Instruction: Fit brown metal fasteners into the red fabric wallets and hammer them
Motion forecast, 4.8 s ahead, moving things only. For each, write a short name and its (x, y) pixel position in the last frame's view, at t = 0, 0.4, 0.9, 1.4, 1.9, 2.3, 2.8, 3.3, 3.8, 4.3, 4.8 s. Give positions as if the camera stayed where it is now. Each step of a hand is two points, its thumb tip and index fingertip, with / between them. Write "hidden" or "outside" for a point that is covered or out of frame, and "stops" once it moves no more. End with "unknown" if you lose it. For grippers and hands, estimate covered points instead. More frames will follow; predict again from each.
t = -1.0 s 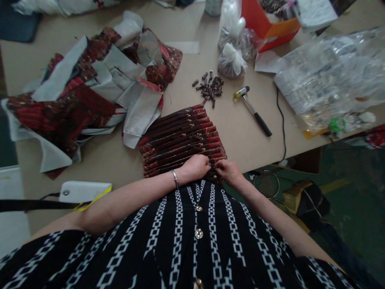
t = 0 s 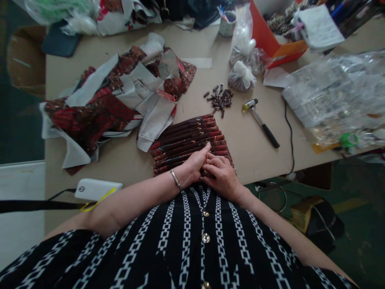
left hand: (210, 142)/(214, 159) (213, 152)/(213, 161) (224, 177)/(220, 180) (220, 184)/(216, 188) (218, 182)/(215, 186) (217, 181)/(213, 185) (211, 179)/(207, 183) (216, 180)/(216, 182) (214, 181)/(213, 185) (214, 182)/(213, 183) (219, 177)/(211, 175)
right hand: (202, 176)/(201, 171) (219, 164)/(213, 164) (226, 180)/(224, 181) (226, 186)/(221, 185) (226, 183)/(223, 184) (225, 182)/(223, 183) (224, 181)/(223, 183) (224, 181)/(222, 183) (224, 181)/(222, 182) (221, 184)/(217, 182) (218, 182)/(216, 185)

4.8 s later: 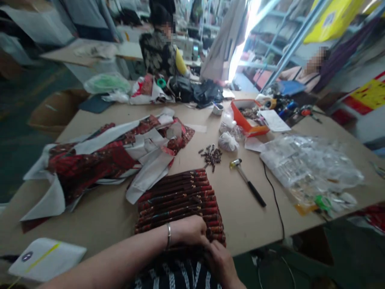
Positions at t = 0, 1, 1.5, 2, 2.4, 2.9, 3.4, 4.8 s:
small hammer with black handle and yellow tip: (247, 181) (244, 176) (225, 181) (211, 182) (210, 187) (211, 189) (216, 196) (216, 215)
left hand: (209, 241)/(201, 238) (202, 183)/(195, 169) (198, 191)/(191, 174) (193, 193)/(190, 178) (192, 192)/(189, 178) (192, 192)/(189, 178) (192, 193)/(190, 178) (184, 211)/(185, 198)
right hand: (208, 248)/(206, 253) (248, 187)/(249, 178) (228, 191)/(230, 185) (216, 193)/(215, 182) (216, 197)/(213, 187) (216, 200)/(214, 188) (218, 206)/(217, 193) (223, 229)/(220, 213)

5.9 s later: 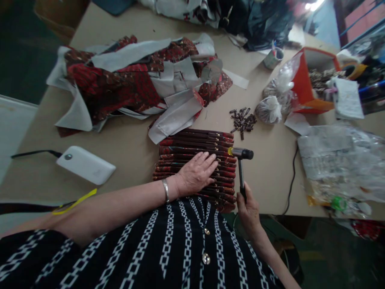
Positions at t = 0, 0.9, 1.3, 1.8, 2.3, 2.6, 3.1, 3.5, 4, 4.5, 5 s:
small hammer with black handle and yellow tip: (242, 183) (240, 184) (241, 186) (243, 193) (233, 191) (231, 193) (233, 195) (235, 191) (234, 178) (242, 180) (233, 180)
left hand: (213, 181)/(216, 164) (212, 182)/(214, 164) (211, 181)/(212, 164) (211, 181)/(212, 164) (211, 181)/(212, 164) (212, 181)/(212, 164) (211, 187)/(213, 167) (211, 188)/(214, 171) (211, 177)/(214, 161) (215, 178)/(213, 158) (214, 153)/(214, 155)
right hand: (238, 194)/(241, 181) (237, 194)/(238, 181) (237, 196)/(237, 183) (241, 203)/(241, 190) (235, 204)/(234, 191) (234, 204)/(233, 192) (229, 204)/(227, 203) (227, 200)/(226, 198) (225, 185)/(225, 184) (237, 192)/(236, 190) (232, 192)/(230, 190)

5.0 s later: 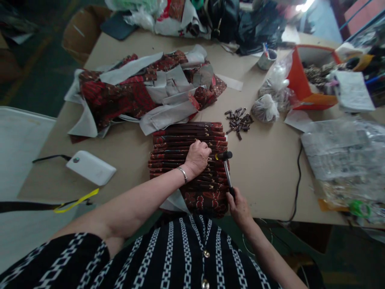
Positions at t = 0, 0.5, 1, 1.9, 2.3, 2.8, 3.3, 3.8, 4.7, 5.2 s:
small hammer with black handle and yellow tip: (229, 181) (230, 184) (232, 185) (236, 191) (240, 200) (234, 207) (239, 210) (259, 186) (261, 182) (261, 182)
left hand: (208, 153)/(208, 156) (210, 170)/(210, 157) (206, 177)/(206, 161) (205, 176)/(204, 160) (205, 177)/(204, 160) (205, 177)/(204, 160) (204, 177)/(204, 160) (204, 176)/(203, 160) stops
right hand: (228, 194)/(227, 192) (230, 196)/(228, 192) (234, 195)/(232, 192) (236, 200)/(235, 198) (238, 207)/(237, 206) (240, 216)/(240, 217) (242, 220)/(242, 219) (262, 197)/(261, 189) (251, 117)/(247, 116) (252, 125)/(248, 125)

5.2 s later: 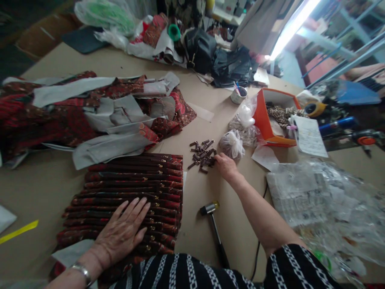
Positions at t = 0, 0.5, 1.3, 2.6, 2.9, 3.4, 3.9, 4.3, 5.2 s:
brown metal fastener: (214, 158) (224, 163) (233, 166) stops
right hand: (219, 161)/(216, 160) (225, 163)/(225, 164) (212, 169)/(212, 160) (210, 168)/(211, 163) (215, 168)/(214, 167) (208, 163)/(204, 160) (210, 165)/(207, 162) (212, 166)/(212, 166) (204, 173)/(202, 171)

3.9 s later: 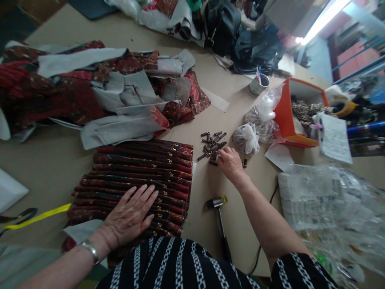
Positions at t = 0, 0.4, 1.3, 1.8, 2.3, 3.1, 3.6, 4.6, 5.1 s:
brown metal fastener: (201, 157) (201, 157) (201, 157) (197, 159) (215, 182) stops
right hand: (220, 158)/(217, 155) (222, 160)/(222, 160) (213, 166)/(211, 164) (204, 162)/(201, 161) (206, 157)/(206, 154) (217, 161)/(216, 162) (224, 151)/(221, 150) (224, 145)/(220, 143) (225, 139)/(222, 137)

